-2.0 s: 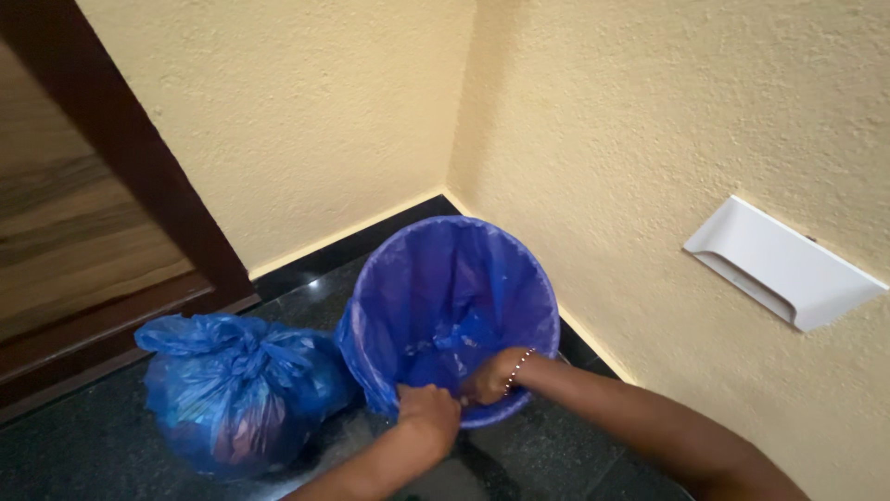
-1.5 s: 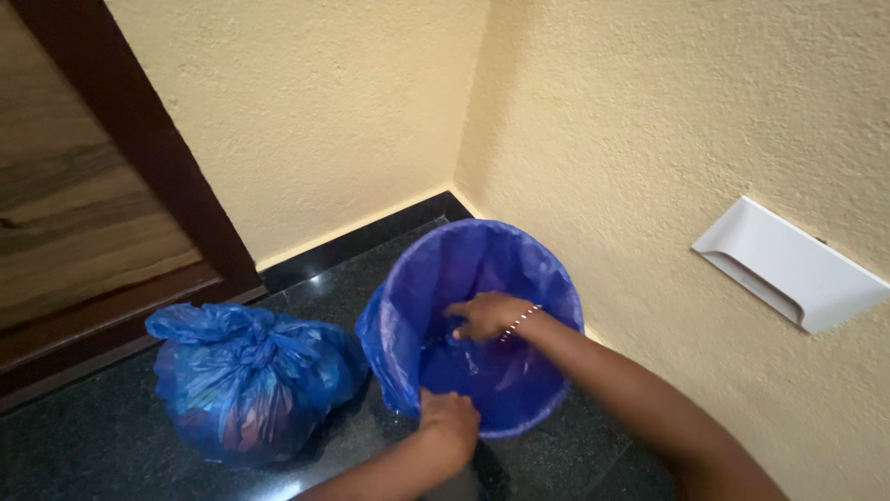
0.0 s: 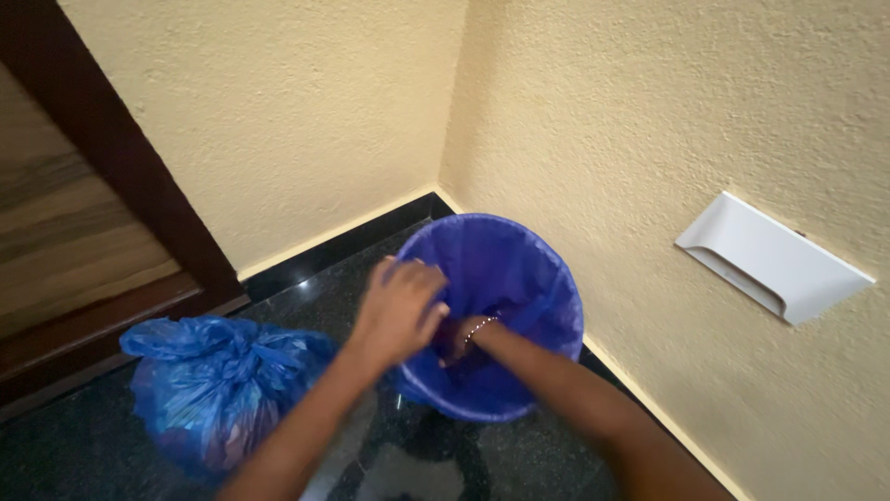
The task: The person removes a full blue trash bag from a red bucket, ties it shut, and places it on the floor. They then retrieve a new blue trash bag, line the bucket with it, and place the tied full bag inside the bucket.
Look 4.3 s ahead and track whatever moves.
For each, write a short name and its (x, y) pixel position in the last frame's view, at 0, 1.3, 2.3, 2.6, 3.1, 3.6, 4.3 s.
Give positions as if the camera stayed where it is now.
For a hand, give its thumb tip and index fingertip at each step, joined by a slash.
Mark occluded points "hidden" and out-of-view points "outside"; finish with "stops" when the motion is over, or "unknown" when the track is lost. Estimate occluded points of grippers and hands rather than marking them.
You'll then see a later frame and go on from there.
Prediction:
red plastic bucket: (484, 327) (487, 334) (604, 422) (657, 462) stops
blue bin liner bag: (487, 313) (483, 303) (572, 418) (611, 468) stops
tied full blue trash bag: (225, 392) (354, 254) outside (881, 436) (734, 417) (678, 392) (611, 380)
left hand: (441, 310)/(439, 278) (311, 232)/(297, 180) (780, 304)/(802, 247) (779, 306)/(811, 232) (785, 333)/(816, 228) (686, 321)/(670, 258) (628, 376)/(619, 300)
right hand: (443, 370)/(434, 342) (524, 379)/(497, 370) outside/(664, 446) (857, 498)/(869, 371) (801, 481)/(762, 407) (742, 424)/(745, 348) (634, 409)/(649, 340)

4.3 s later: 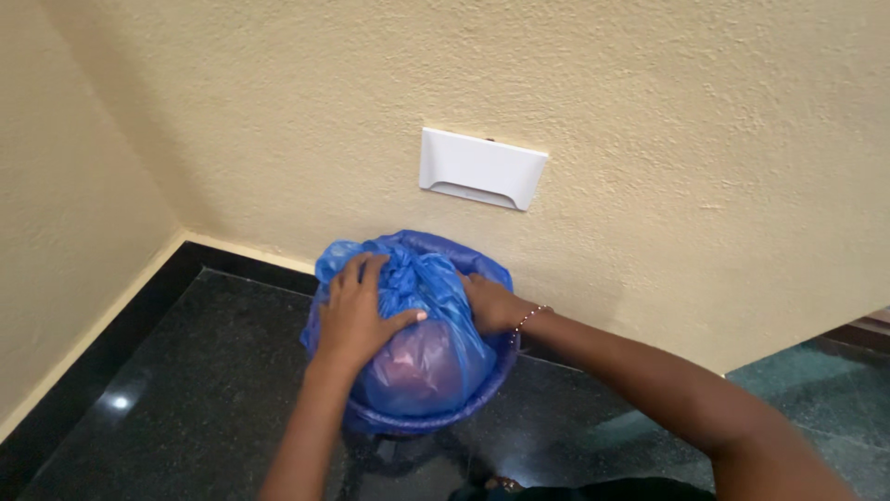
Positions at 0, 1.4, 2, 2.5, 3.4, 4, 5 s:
red plastic bucket: (414, 383) (306, 383) (194, 400) (166, 410) (167, 434) (174, 420) (113, 450)
blue bin liner bag: (424, 411) (342, 424) (221, 397) (198, 407) (176, 386) (153, 359) (152, 404)
tied full blue trash bag: (414, 327) (201, 324) (201, 324) (201, 324) (143, 261) (289, 259) (125, 463)
left hand: (421, 318)/(383, 256) (211, 332)/(195, 305) (116, 385)/(54, 365) (95, 374)/(37, 377) (130, 368)/(81, 356) (52, 423)/(14, 410) (31, 421)/outside
right hand: (460, 331)/(444, 267) (399, 287)/(401, 265) (309, 272)/(316, 251) (269, 280)/(289, 230) (223, 179)/(216, 159) (349, 167)/(359, 132) (221, 427)/(179, 408)

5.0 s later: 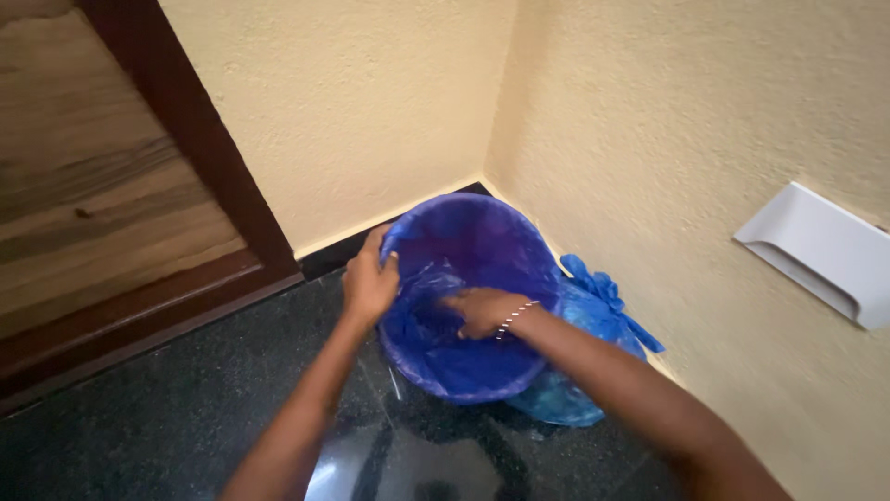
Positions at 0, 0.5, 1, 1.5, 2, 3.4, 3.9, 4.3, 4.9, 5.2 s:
red plastic bucket: (467, 309) (489, 318) (491, 321) (481, 305) (425, 294) (434, 270) (447, 275) stops
blue bin liner bag: (467, 292) (490, 313) (496, 312) (484, 292) (429, 245) (436, 226) (449, 230) stops
tied full blue trash bag: (591, 348) (591, 348) (591, 348) (591, 348) (591, 348) (591, 348) (591, 348) (591, 348) (568, 367) (562, 380)
left hand: (392, 253)/(388, 225) (422, 260)/(428, 227) (430, 261)/(431, 227) (405, 252)/(398, 230) (354, 246)/(342, 246) (388, 263)/(363, 268) (382, 254)/(353, 263) (391, 251)/(382, 274) (368, 238)/(351, 247) (392, 249)/(357, 243)
right hand: (460, 337)/(440, 303) (458, 343)/(447, 328) (416, 304)/(410, 281) (415, 298)/(418, 298) (426, 320)/(427, 304) (437, 312)/(432, 286) (459, 302)/(466, 286) (482, 297)/(477, 282) (552, 347)/(566, 281) (549, 348)/(541, 302)

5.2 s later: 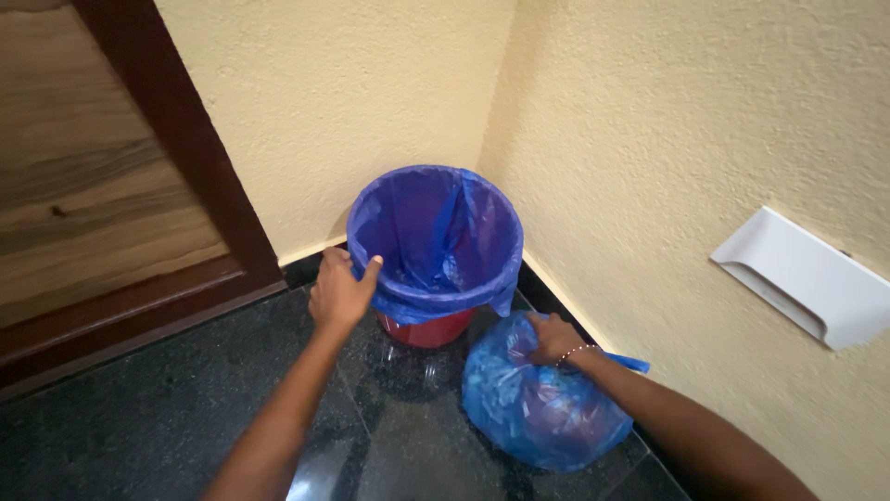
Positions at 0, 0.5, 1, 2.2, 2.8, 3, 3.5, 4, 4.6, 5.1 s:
red plastic bucket: (432, 289) (433, 283) (427, 311) (439, 294) (440, 302) (440, 302) (435, 295) (441, 293) (451, 279) (447, 275)
blue bin liner bag: (435, 242) (437, 239) (380, 257) (446, 287) (484, 248) (484, 248) (488, 249) (493, 247) (451, 282) (448, 276)
tied full blue trash bag: (545, 394) (589, 403) (474, 218) (439, 230) (439, 228) (440, 230) (448, 233) stops
left hand: (378, 260)/(343, 254) (385, 260)/(349, 247) (386, 260)/(353, 238) (387, 261)/(356, 238) (426, 275)/(409, 254) (425, 274)/(410, 257) (389, 297)/(389, 246) (390, 284)/(404, 249) (419, 307)/(415, 247) (416, 256)/(391, 218)
right hand: (533, 361)/(525, 315) (607, 320)/(584, 310) (543, 149)/(540, 136) (417, 271)/(421, 220) (436, 284)/(441, 252) (434, 287)/(441, 258) (430, 325)/(421, 290) (453, 301)/(434, 284) (467, 247)/(469, 237) (502, 241)/(505, 270)

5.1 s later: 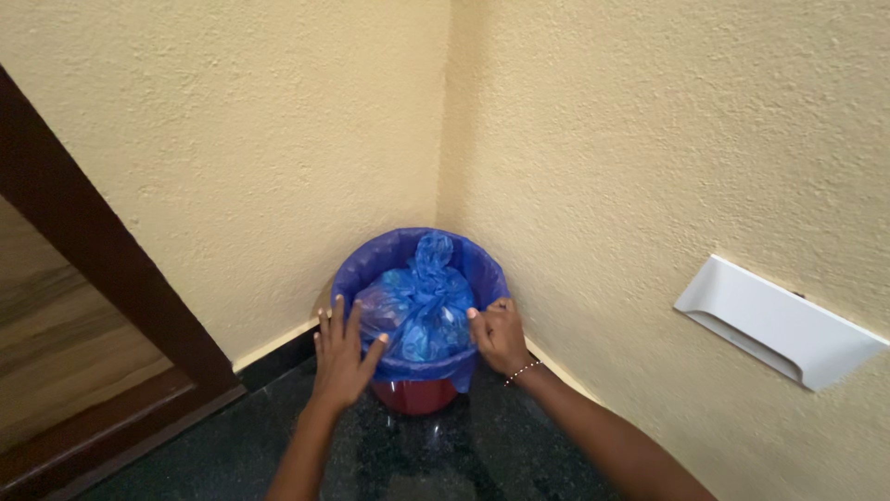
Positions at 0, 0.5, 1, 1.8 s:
left hand: (386, 338)/(356, 302) (381, 329)/(340, 298) (361, 338)/(314, 300) (339, 343)/(291, 253)
right hand: (470, 312)/(478, 339) (469, 309)/(476, 338) (464, 313)/(459, 294) (600, 273)/(625, 178)

